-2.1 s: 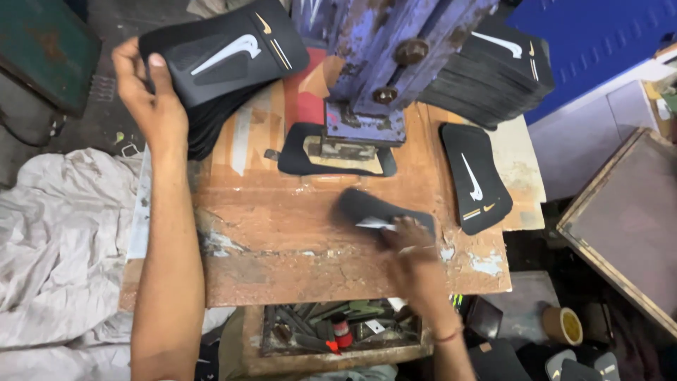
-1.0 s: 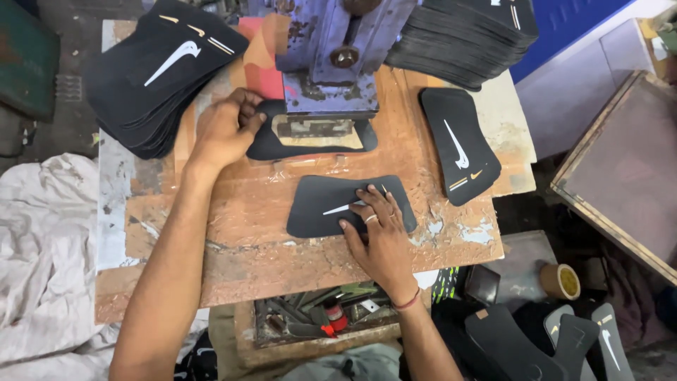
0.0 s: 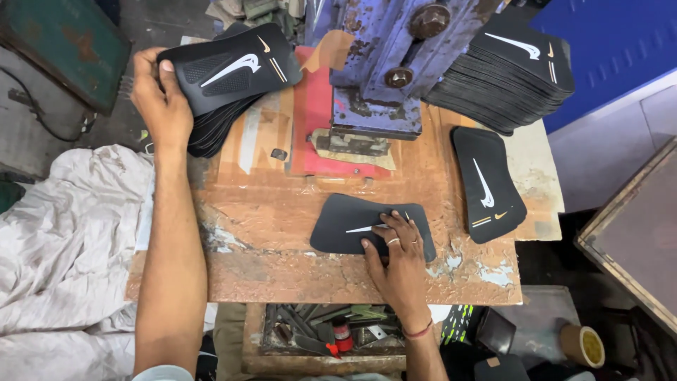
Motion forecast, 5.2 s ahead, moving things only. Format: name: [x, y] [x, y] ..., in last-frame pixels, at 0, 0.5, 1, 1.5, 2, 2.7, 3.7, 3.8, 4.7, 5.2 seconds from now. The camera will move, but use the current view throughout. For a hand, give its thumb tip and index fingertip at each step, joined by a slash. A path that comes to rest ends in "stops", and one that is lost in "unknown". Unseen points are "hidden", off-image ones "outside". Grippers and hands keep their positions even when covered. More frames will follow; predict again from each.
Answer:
black swoosh-printed sandal upper: [368, 228] [368, 228] [368, 228] [368, 228] [368, 228] [368, 228] [349, 151] stops
black swoosh-printed sandal upper: [487, 184] [487, 184] [487, 184] [487, 184] [487, 184] [487, 184] [487, 184] [487, 184] [487, 184] [488, 169]
left hand: [163, 59]/[166, 55] [275, 142]/[266, 133] [362, 195]/[363, 179] [364, 194]/[363, 178] [363, 193]/[362, 180] [363, 198]/[365, 173] [298, 147]/[299, 126] [301, 147]/[301, 126] [254, 115]/[207, 68] [240, 120]/[212, 69]
right hand: [366, 243]/[376, 229] [383, 214]/[389, 208] [371, 193]/[383, 199] [373, 189]/[377, 187] [371, 190]/[378, 189] [379, 198]/[381, 191] [305, 205]/[318, 165] [307, 203]/[320, 165] [338, 260]/[343, 229] [468, 187]/[488, 180]

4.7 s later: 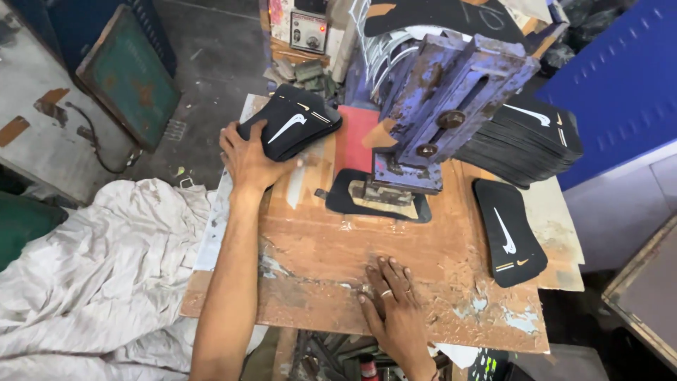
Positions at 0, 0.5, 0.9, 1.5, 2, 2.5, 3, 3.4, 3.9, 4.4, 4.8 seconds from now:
black swoosh-printed sandal upper: [378, 201] [378, 201] [378, 201] [378, 201] [376, 199] [312, 123] [304, 121] [302, 119] [283, 116] [297, 126] [297, 126]
black swoosh-printed sandal upper: [507, 232] [505, 222] [399, 267] [384, 259] [385, 264] [374, 198] stops
black swoosh-printed sandal upper: hidden hidden [501, 229] [501, 229] [501, 229] [501, 229] [501, 229] [501, 229] [510, 213] [399, 269] [387, 264]
left hand: [297, 163]/[264, 123] [283, 166]/[267, 124] [288, 155]/[261, 123] [309, 146]/[303, 128] [338, 185]/[336, 171] [268, 118]/[269, 113] [251, 116]/[250, 111] [250, 116]/[248, 111] [236, 137]/[223, 112] [269, 125]/[262, 94] [321, 163]/[325, 143]
right hand: [365, 298]/[371, 269] [486, 238]/[505, 233] [389, 297]/[400, 277] [386, 280]/[388, 269] [334, 312]/[358, 268] [325, 241]/[340, 201] [344, 289]/[354, 249] [352, 296]/[362, 264] [478, 228]/[523, 212] [385, 298]/[399, 272] [372, 282]/[383, 268]

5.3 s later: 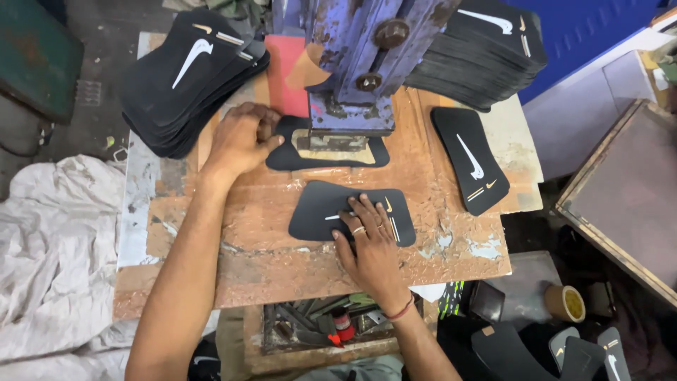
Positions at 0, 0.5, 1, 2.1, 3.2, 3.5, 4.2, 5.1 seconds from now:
black swoosh-printed sandal upper: [327, 148] [278, 89] [212, 50] [208, 40] [198, 62] [198, 62] [198, 62] hidden
black swoosh-printed sandal upper: [350, 214] [336, 168] [324, 141] [327, 142] [327, 142] [329, 142] [274, 84] [193, 67]
black swoosh-printed sandal upper: [470, 160] [470, 160] [470, 160] [470, 160] [345, 211] stops
left hand: [281, 139]/[275, 117] [242, 78]/[244, 71] [139, 47]/[134, 39] [132, 45]/[120, 31] [254, 95]/[247, 63] [282, 136]/[282, 112] [237, 76]/[238, 65] [115, 54]/[101, 26]
right hand: [335, 235]/[342, 216] [290, 233]/[300, 183] [277, 201]/[288, 157] [400, 190]/[426, 165] [334, 236]/[344, 221] [335, 236]/[345, 220] [336, 238]/[345, 222] [440, 271]/[447, 269]

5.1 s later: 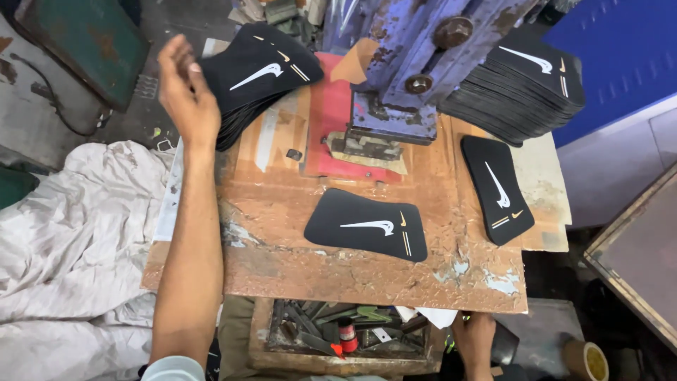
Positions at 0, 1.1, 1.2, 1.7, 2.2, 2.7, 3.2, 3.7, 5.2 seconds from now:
black swoosh-printed sandal upper: [366, 225] [366, 225] [366, 225] [366, 225] [366, 225] [366, 225] [366, 225] [354, 158] [355, 162]
left hand: [192, 66]/[187, 43] [191, 130]/[187, 118] [192, 118]/[192, 108] [201, 97]/[208, 88] [201, 106]/[205, 94] [183, 107]/[176, 84] [184, 84]/[167, 56] [300, 137]/[303, 130] [256, 110]/[222, 82]
right hand: [455, 307]/[463, 306] [457, 324]/[463, 316] [456, 327]/[463, 314] [462, 329]/[470, 309] [463, 329]/[467, 308] [456, 317]/[463, 305] [431, 317]/[434, 311] [307, 207]/[324, 162] [356, 263]/[364, 242]

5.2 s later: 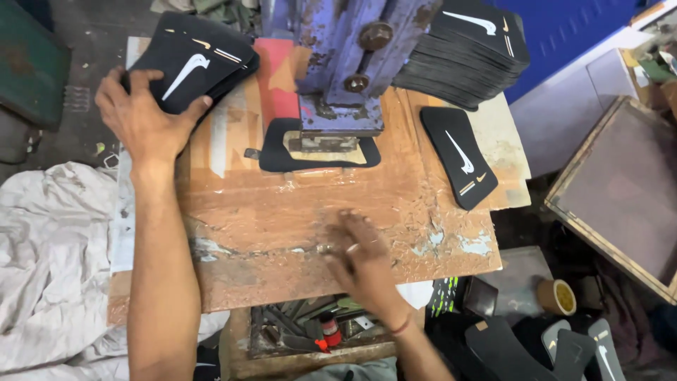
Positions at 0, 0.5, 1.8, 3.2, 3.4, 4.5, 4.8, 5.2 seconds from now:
black swoosh-printed sandal upper: [319, 149] [319, 149] [319, 148] [201, 53] [202, 55] [180, 72] stops
black swoosh-printed sandal upper: [459, 156] [450, 157] [341, 218] [315, 150] stops
black swoosh-printed sandal upper: hidden hidden [446, 170] [446, 170] [446, 170] [338, 213] stops
left hand: [203, 108]/[157, 82] [199, 105]/[150, 80] [273, 144]/[269, 128] [129, 61]/[125, 53] [127, 61]/[122, 52] [208, 85]/[192, 52] [263, 133]/[256, 109] [272, 147]/[265, 128]
right hand: [335, 249]/[339, 227] [447, 181]/[455, 172] [299, 278]/[313, 231] [305, 260]/[310, 224] [307, 261]/[311, 227] [324, 245]/[336, 220] [325, 244]/[336, 217] [314, 256]/[325, 218]

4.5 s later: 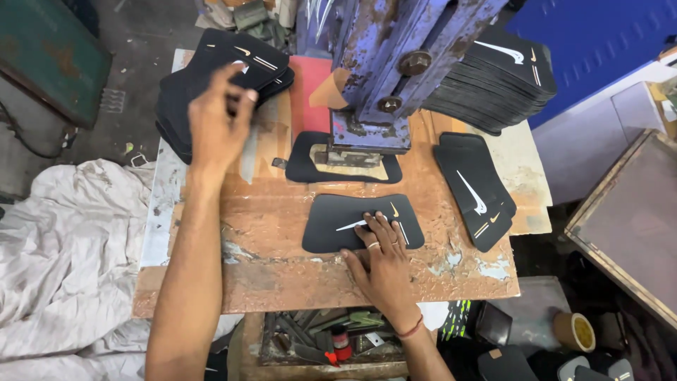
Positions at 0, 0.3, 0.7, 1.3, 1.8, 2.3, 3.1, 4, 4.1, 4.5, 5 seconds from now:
black swoosh-printed sandal upper: [344, 162] [344, 162] [342, 160] [265, 81] [250, 65] [247, 63] [216, 80] [219, 79] [219, 79] [219, 79] hidden
black swoosh-printed sandal upper: [361, 223] [361, 221] [360, 222] [344, 159] [340, 162] [340, 162] [340, 162] [339, 162] [340, 164] [313, 127] [249, 67]
black swoosh-printed sandal upper: [473, 196] [473, 196] [473, 196] [473, 196] [473, 196] [473, 196] [448, 214] [354, 226] [356, 227] [349, 190] [340, 158]
left hand: [249, 93]/[238, 62] [294, 141]/[289, 118] [300, 155]/[295, 136] [218, 80]/[219, 72] [190, 67]/[185, 60] [185, 66]/[182, 59] [172, 94]/[140, 52] [296, 155]/[293, 131] [297, 156]/[294, 134] [293, 124]/[291, 112] [193, 64]/[189, 58]
right hand: [344, 254]/[358, 230] [345, 253]/[357, 227] [333, 263]/[347, 227] [297, 214]/[311, 168] [313, 250]/[320, 207] [325, 268]/[331, 233] [445, 227]/[448, 225] [333, 255]/[344, 229] [320, 266]/[335, 228] [302, 249]/[316, 199] [293, 209]/[304, 169]

